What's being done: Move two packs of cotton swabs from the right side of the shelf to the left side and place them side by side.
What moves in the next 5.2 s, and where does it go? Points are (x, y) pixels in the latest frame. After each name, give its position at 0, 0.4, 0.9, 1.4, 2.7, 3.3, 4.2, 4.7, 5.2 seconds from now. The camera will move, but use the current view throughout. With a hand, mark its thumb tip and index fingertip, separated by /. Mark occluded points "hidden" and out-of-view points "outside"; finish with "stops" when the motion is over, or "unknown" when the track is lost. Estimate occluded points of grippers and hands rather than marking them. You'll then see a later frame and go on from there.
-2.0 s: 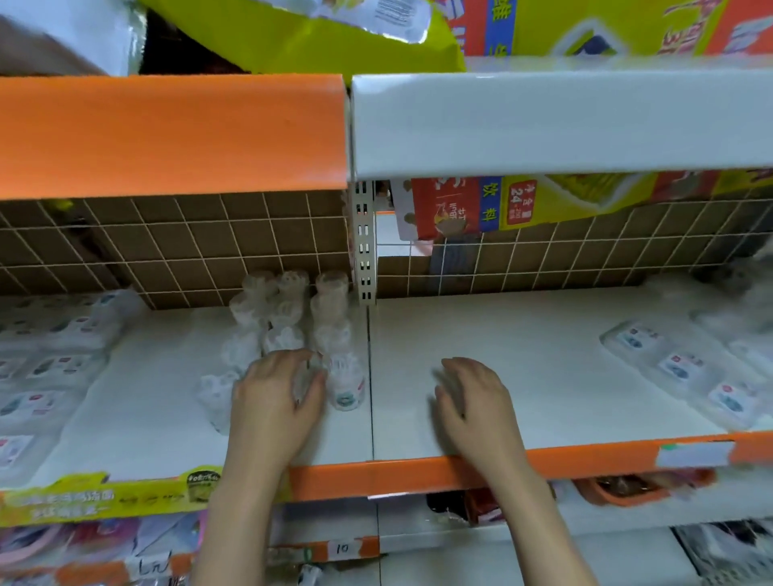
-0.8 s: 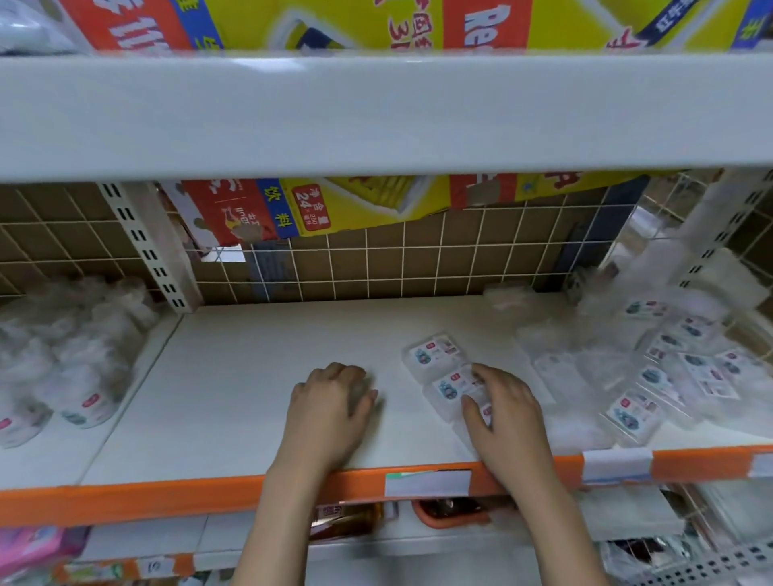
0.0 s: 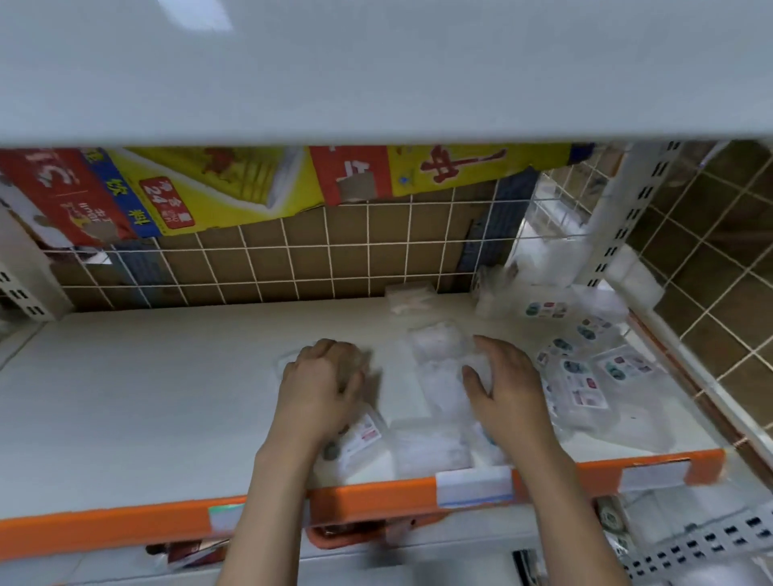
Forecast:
clear cotton swab box with label: (290, 365) (290, 365) (290, 365) hidden (86, 374) outside outside outside outside
clear cotton swab box with label: (489, 288) (489, 288) (479, 296) (469, 319) (188, 374) (97, 388) outside outside outside
left hand: (357, 374)/(355, 354) (388, 383)/(371, 372) (388, 371)/(363, 354) (362, 360)/(315, 349) (121, 407)/(48, 321) (1, 431)/outside outside outside outside
right hand: (468, 372)/(475, 344) (474, 311)/(479, 267) (467, 323)/(469, 287) (450, 340)/(460, 302) (161, 416)/(182, 346) (29, 412)/(115, 364) outside outside outside

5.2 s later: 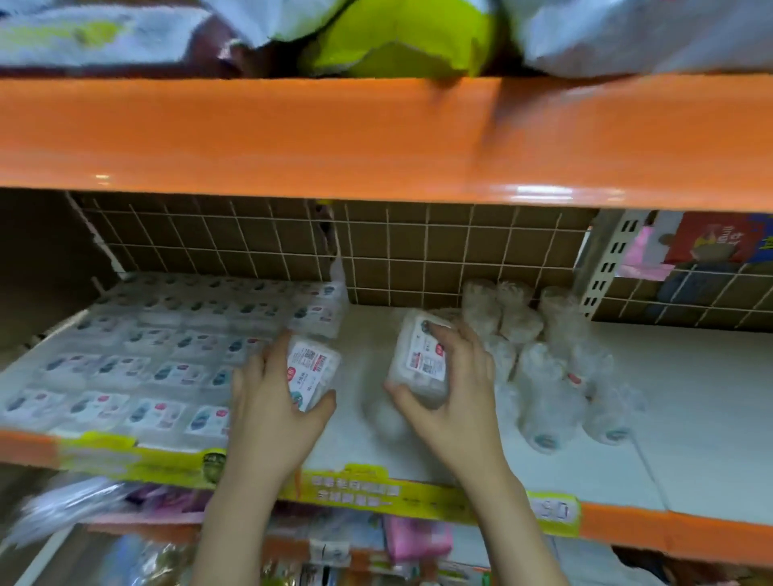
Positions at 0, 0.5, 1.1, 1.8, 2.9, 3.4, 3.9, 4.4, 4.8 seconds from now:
clear cotton swab box with label: (308, 372) (289, 378) (252, 363) (151, 338) (151, 332) stops
clear cotton swab box with label: (423, 355) (379, 359) (323, 352) (204, 348) (189, 347) (195, 333) stops
left hand: (329, 396)/(287, 330) (293, 404)/(289, 347) (246, 389)/(250, 336) (138, 344)/(161, 305) (127, 334)/(140, 295) (118, 356)/(135, 337) (116, 353)/(136, 331) (187, 352)/(198, 340) (335, 401)/(338, 397)
right hand: (389, 382)/(422, 327) (347, 393)/(378, 334) (301, 374)/(327, 320) (176, 365)/(204, 327) (164, 367)/(185, 331) (174, 351)/(186, 317) (162, 355)/(201, 321) (282, 376)/(300, 352) (437, 415)/(440, 385)

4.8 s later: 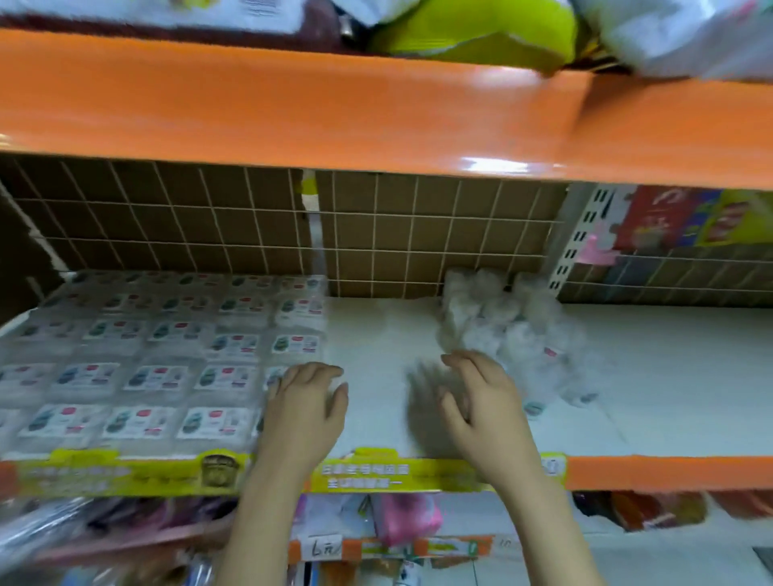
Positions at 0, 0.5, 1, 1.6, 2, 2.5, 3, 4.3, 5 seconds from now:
left hand: (342, 388)/(338, 386) (404, 339)/(395, 329) (500, 334)/(478, 338) (680, 389)/(641, 380) (681, 391)/(645, 389) outside outside outside outside
right hand: (446, 391)/(442, 365) (511, 363)/(509, 341) (606, 358)/(592, 338) (730, 409)/(698, 383) (732, 412)/(695, 385) outside outside outside outside

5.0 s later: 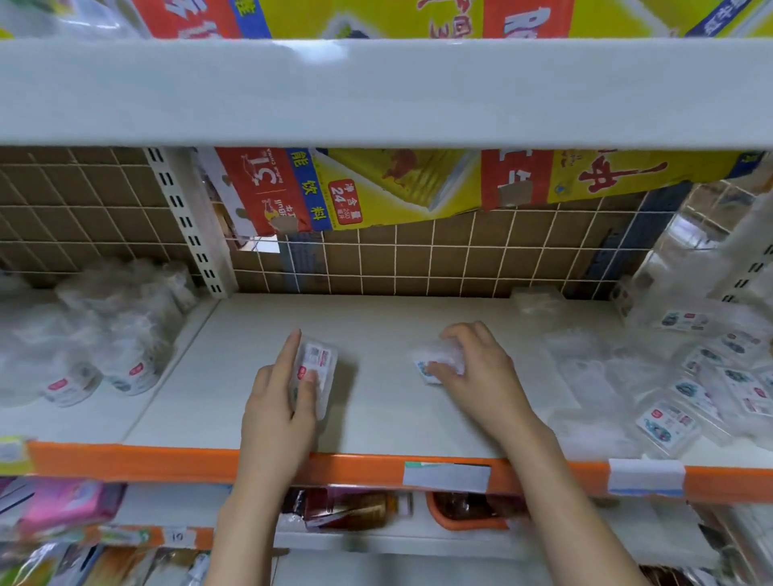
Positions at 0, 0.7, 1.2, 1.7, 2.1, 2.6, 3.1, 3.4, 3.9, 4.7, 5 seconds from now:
clear cotton swab box with label: (313, 375) (77, 350) (4, 347) outside outside outside outside outside outside outside outside
clear cotton swab box with label: (437, 361) (217, 341) (185, 329) (29, 304) outside outside outside outside outside outside outside
left hand: (310, 368)/(297, 324) (62, 364)/(74, 321) (49, 347)/(3, 303) outside outside outside outside outside outside outside outside
right hand: (432, 361)/(440, 333) (220, 359)/(220, 336) (180, 335)/(193, 310) outside/(29, 274) outside outside outside outside outside outside outside

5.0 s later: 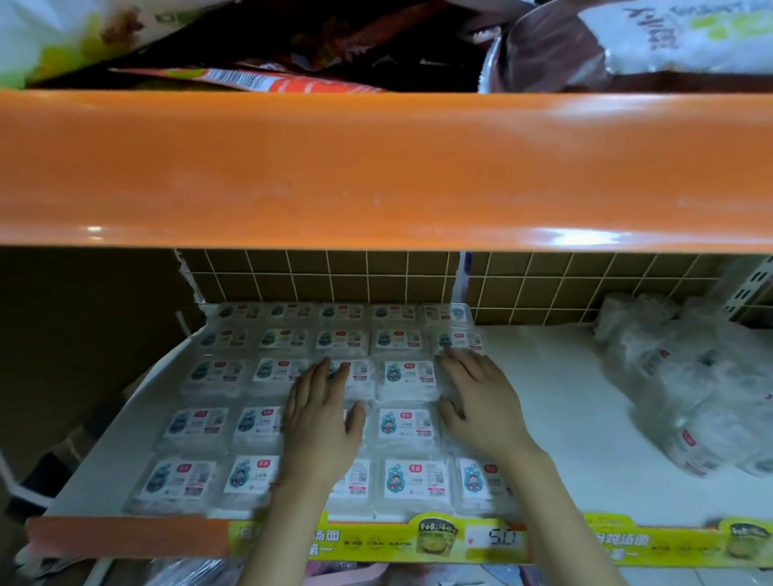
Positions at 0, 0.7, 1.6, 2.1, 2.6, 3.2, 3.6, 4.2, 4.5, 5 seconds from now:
left hand: (359, 402)/(343, 378) (358, 404)/(343, 379) (667, 455)/(616, 441) (735, 436)/(681, 415) outside/(760, 398) outside outside outside outside outside
right hand: (443, 407)/(437, 368) (458, 398)/(470, 372) outside outside outside outside outside outside outside outside

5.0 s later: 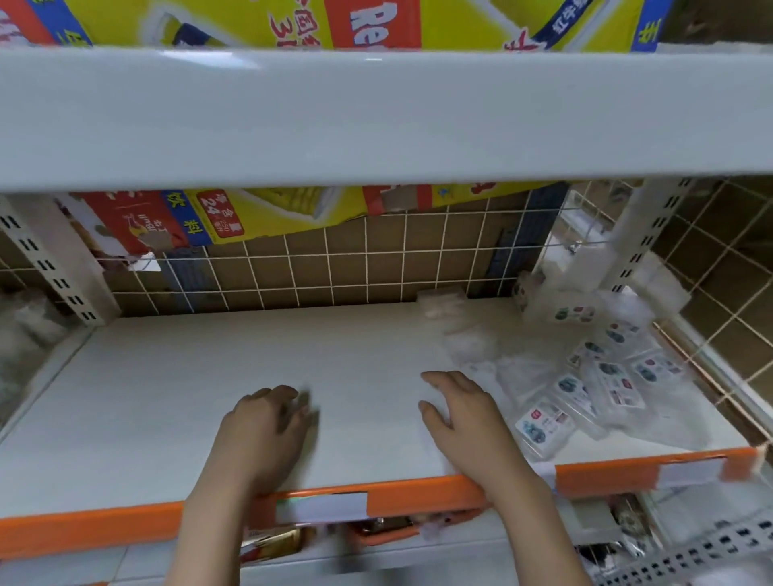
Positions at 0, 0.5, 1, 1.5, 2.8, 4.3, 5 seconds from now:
clear cotton swab box: (442, 303) (442, 303) (451, 304) (445, 304) (457, 346) (117, 391) outside
clear cotton swab box with label: (574, 312) (574, 312) (574, 312) (574, 312) (565, 290) (258, 372) (11, 357)
left hand: (307, 402)/(301, 400) (476, 305)/(471, 285) (457, 321)/(444, 288) (462, 321)/(437, 295) (479, 362)/(439, 326) (121, 392)/(119, 360) outside
right hand: (423, 400)/(420, 370) (570, 357)/(567, 340) (587, 358)/(580, 333) (574, 335)/(569, 311) (590, 312)/(599, 284) (230, 387)/(245, 359) outside

